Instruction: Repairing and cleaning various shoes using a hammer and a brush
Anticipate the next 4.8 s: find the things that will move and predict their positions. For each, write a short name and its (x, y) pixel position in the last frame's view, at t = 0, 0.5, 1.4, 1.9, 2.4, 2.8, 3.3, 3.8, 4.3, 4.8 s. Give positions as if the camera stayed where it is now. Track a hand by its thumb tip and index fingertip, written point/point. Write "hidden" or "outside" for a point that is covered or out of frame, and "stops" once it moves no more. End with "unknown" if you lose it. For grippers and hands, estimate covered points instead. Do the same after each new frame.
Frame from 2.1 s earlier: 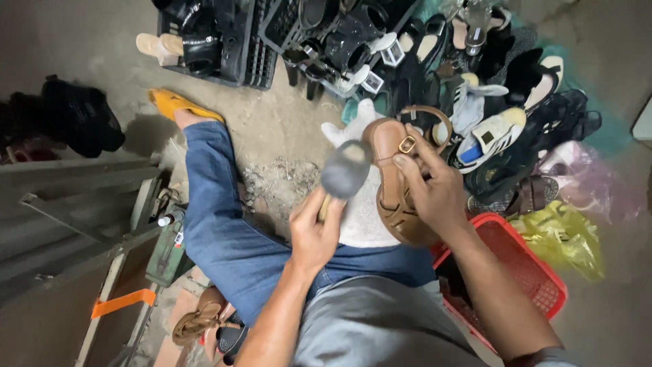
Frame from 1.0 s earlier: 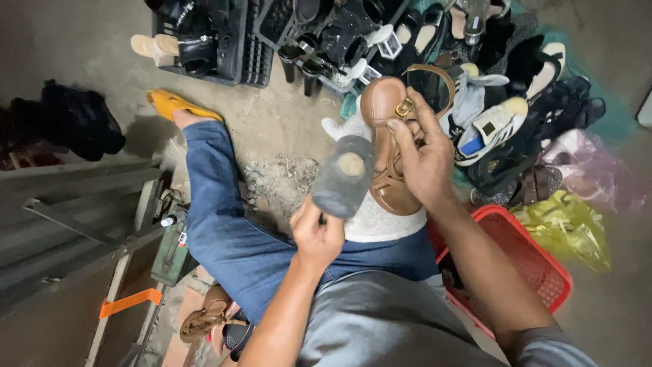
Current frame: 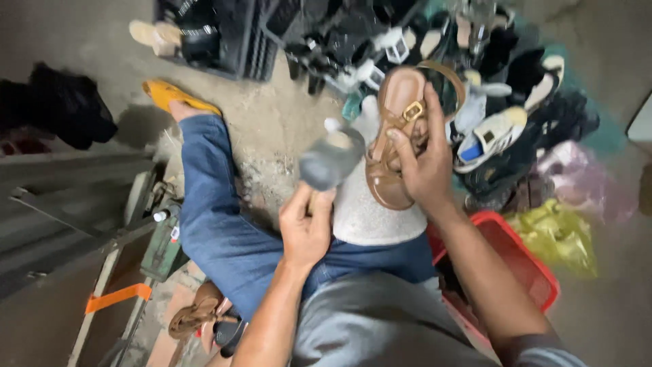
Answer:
rubber mallet with wooden handle: (327, 171) (346, 194) (352, 219) (354, 203) (373, 244) (367, 223) (273, 177) (269, 169) (268, 178) (268, 178)
brown strappy sandal with gold buckle: (398, 138) (403, 140) (403, 136) (415, 128) (412, 136) (421, 132) (393, 121) (371, 125) (447, 127) (418, 164)
left hand: (327, 195)/(330, 208) (343, 212)/(345, 219) (353, 224)/(348, 203) (352, 216)/(345, 195) (359, 238)/(358, 212) (365, 228)/(361, 209) (276, 179)/(272, 175) (285, 197)/(271, 176) (191, 257)/(187, 256) (255, 274)/(229, 277)
right hand: (392, 132)/(431, 89) (383, 140)/(421, 103) (387, 140)/(419, 103) (403, 130)/(446, 93) (409, 133)/(454, 100) (413, 136)/(457, 106) (396, 129)/(421, 100) (376, 116)/(388, 98) (404, 113)/(412, 99) (430, 148)/(424, 133)

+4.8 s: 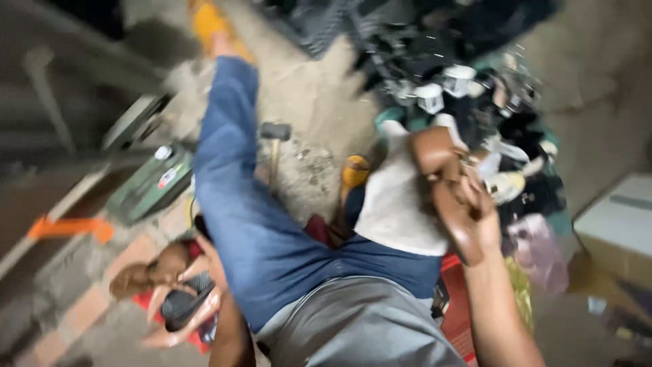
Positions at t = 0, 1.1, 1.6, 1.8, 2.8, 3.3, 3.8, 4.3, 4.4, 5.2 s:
brown strappy sandal with gold buckle: (450, 191) (451, 198) (449, 194) (469, 205) (442, 215) (476, 223) (463, 207) (462, 207) (463, 205) (456, 201)
yellow oval shoe brush: hidden (447, 208) (463, 241) (438, 226) (465, 259) (481, 277) (459, 228) (437, 154) (442, 150) (428, 151)
left hand: (232, 246)/(202, 242) (430, 237)/(440, 213) (439, 256)/(455, 235) (420, 252)/(433, 231) (447, 285)/(459, 260) (455, 291)/(469, 278) (438, 251)/(442, 241) (422, 190)/(433, 171) (427, 191)/(435, 158) (420, 191)/(426, 162)
right hand: (470, 181)/(464, 165) (482, 218)/(474, 197) (480, 220)/(490, 188) (483, 228)/(491, 198) (465, 244)/(474, 223) (472, 259)/(508, 239) (473, 252)/(500, 232) (471, 251)/(495, 224) (471, 251)/(493, 223) (469, 240)/(484, 208)

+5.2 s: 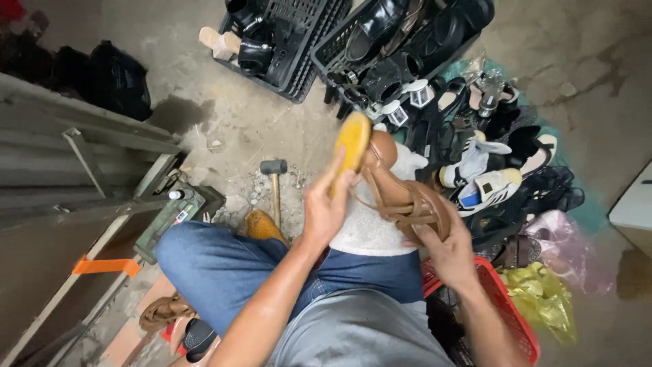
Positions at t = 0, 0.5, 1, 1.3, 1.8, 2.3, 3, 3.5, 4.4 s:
brown strappy sandal with gold buckle: (403, 192) (408, 190) (409, 188) (406, 189) (410, 188) (428, 180) (401, 212) (389, 213) (370, 233)
yellow oval shoe brush: (350, 147) (363, 166) (369, 178) (396, 211) (384, 199) (370, 213) (386, 229) (380, 219) (382, 216)
left hand: (354, 183)/(350, 156) (362, 193)/(363, 168) (360, 206)/(365, 185) (371, 225)/(379, 218) (377, 220)/(385, 191) (362, 239)/(368, 206) (365, 255)/(374, 229) (361, 246)/(370, 235) (354, 226)/(364, 230)
right hand: (421, 226)/(430, 194) (428, 218)/(432, 193) (429, 215)/(437, 183) (428, 220)/(437, 182) (413, 233)/(453, 171) (501, 180)/(464, 135) (441, 169)/(388, 162) (427, 167)/(377, 164) (386, 160)/(351, 185)

